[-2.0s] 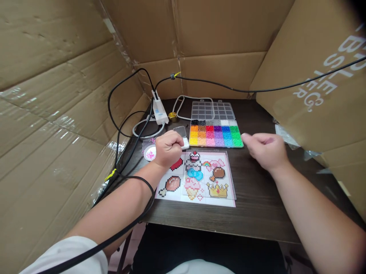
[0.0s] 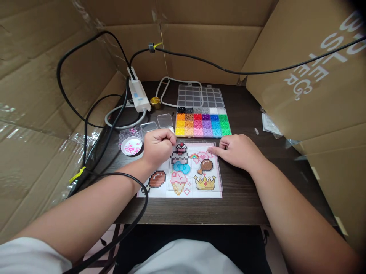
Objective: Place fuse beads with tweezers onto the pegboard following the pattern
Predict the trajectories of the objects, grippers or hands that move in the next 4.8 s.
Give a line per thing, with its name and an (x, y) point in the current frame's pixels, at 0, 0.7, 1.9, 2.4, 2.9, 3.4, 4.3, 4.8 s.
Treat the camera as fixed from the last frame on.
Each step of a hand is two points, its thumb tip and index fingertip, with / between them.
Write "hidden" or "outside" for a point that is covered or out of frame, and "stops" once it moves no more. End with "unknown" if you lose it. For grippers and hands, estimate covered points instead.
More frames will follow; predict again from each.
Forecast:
clear pegboard with bead designs: (196, 166) (195, 167) (237, 169) (234, 166) (232, 166) stops
folded bead pattern sheet: (181, 169) (181, 169) (182, 169) (173, 172) (168, 190) (169, 197) stops
left hand: (168, 144)/(174, 147) (168, 145)/(173, 149) (176, 152)/(181, 159) (183, 192)/(188, 167) (161, 229)/(180, 198) (154, 232)/(182, 205) (169, 235)/(183, 206) (176, 239)/(183, 205)
right hand: (209, 149)/(224, 154) (212, 139)/(231, 150) (237, 148)/(251, 144) (235, 146)/(249, 144) (236, 145)/(248, 143) (237, 143)/(248, 144) (237, 144)/(252, 146) (236, 142)/(251, 146)

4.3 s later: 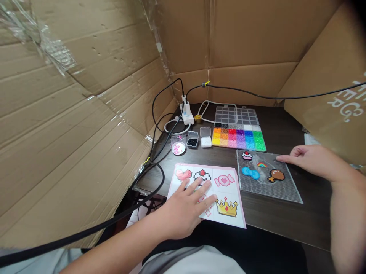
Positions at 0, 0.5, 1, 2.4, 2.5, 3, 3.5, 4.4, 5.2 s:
folded bead pattern sheet: (205, 192) (205, 189) (205, 190) (207, 189) (208, 189) (207, 185) (209, 172) (227, 150) (219, 157)
left hand: (202, 219)/(215, 198) (208, 222)/(216, 197) (206, 217)/(216, 197) (212, 218)/(217, 197) (213, 218)/(217, 196) (206, 209)/(218, 196) (201, 181)/(209, 182) (201, 152)/(195, 142) (195, 152)/(192, 151)
right hand: (274, 158)/(293, 162) (272, 155)/(292, 162) (274, 155)/(291, 163) (276, 154)/(292, 162) (276, 154)/(292, 162) (276, 154)/(292, 162) (276, 148)/(280, 148) (263, 143)/(261, 148) (254, 176)/(249, 175)

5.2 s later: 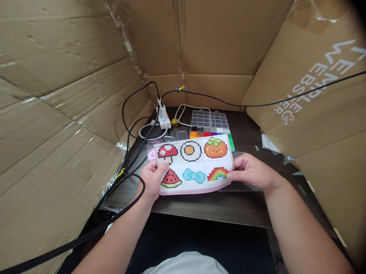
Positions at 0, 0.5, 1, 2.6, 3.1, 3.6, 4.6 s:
folded bead pattern sheet: (194, 164) (202, 166) (207, 159) (219, 205) (197, 217) (164, 156) (177, 178)
left hand: (171, 161)/(170, 159) (177, 227)/(158, 149) (186, 187)/(185, 165) (192, 173)/(185, 153) (189, 198)/(195, 176) (160, 168)/(158, 155) (191, 227)/(199, 204)
right hand: (225, 179)/(222, 178) (237, 167)/(229, 166) (241, 162)/(231, 164) unknown

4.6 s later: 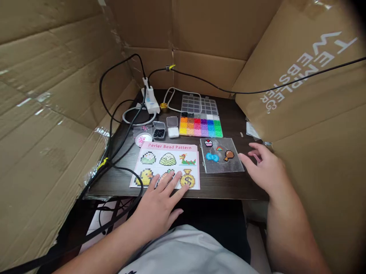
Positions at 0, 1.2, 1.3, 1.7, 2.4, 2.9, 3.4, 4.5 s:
clear pegboard with bead designs: (221, 155) (221, 155) (221, 155) (226, 157) (223, 157) (190, 161) (186, 163) (204, 153)
folded bead pattern sheet: (167, 164) (170, 164) (193, 155) stops
left hand: (181, 208)/(188, 188) (188, 203)/(192, 184) (198, 201)/(201, 178) (230, 180)/(220, 161) (217, 188)/(213, 172) (177, 188)/(178, 173) (162, 182)/(161, 169) (184, 177)/(180, 161)
right hand: (239, 155)/(246, 146) (239, 179)/(240, 170) (240, 179)/(242, 167) (236, 177)/(241, 165) (240, 176)/(243, 168) (207, 180)/(207, 168) (206, 182)/(206, 170) (265, 141)/(244, 148)

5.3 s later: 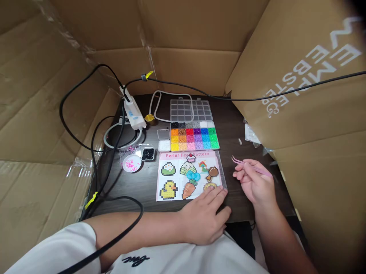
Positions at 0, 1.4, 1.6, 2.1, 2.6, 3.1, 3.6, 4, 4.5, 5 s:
pink tweezers: (252, 167) (218, 149) (217, 151) (221, 151) (219, 149) (215, 150) (213, 150) (216, 146) (218, 145) (218, 143)
left hand: (226, 227)/(230, 209) (224, 219)/(227, 212) (229, 225)/(231, 209) (190, 196)/(186, 154) (191, 205)/(187, 156) (189, 200)/(187, 157) (188, 195)/(187, 157) (188, 195)/(187, 157) (187, 193)/(187, 158) (185, 194)/(185, 157)
right hand: (244, 164)/(244, 162) (209, 155)/(207, 149) (208, 156)/(206, 150) (212, 157)/(211, 154) (208, 154)/(207, 150) (204, 156)/(202, 152) (200, 155)/(200, 150) (209, 151)/(207, 148) (210, 149)/(211, 147) (216, 145)/(215, 142)

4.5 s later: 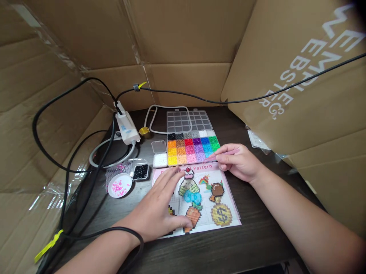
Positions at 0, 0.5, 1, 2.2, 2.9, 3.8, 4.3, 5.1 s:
pink tweezers: (223, 154) (223, 150) (225, 149) (228, 148) (233, 149) (234, 153) (232, 154) (231, 151)
left hand: (190, 223)/(187, 173) (188, 223)/(185, 172) (183, 230)/(180, 174) (187, 219)/(184, 171) (180, 191)/(178, 173) (159, 186)/(163, 185) (157, 188)/(159, 184) (149, 196)/(153, 203)
right hand: (214, 159)/(215, 156) (221, 153)/(218, 150) (228, 146)/(217, 149) (218, 148)/(207, 145) (236, 146)/(221, 152) (222, 156)/(217, 154) (223, 156)/(215, 153) (221, 157)/(216, 144)

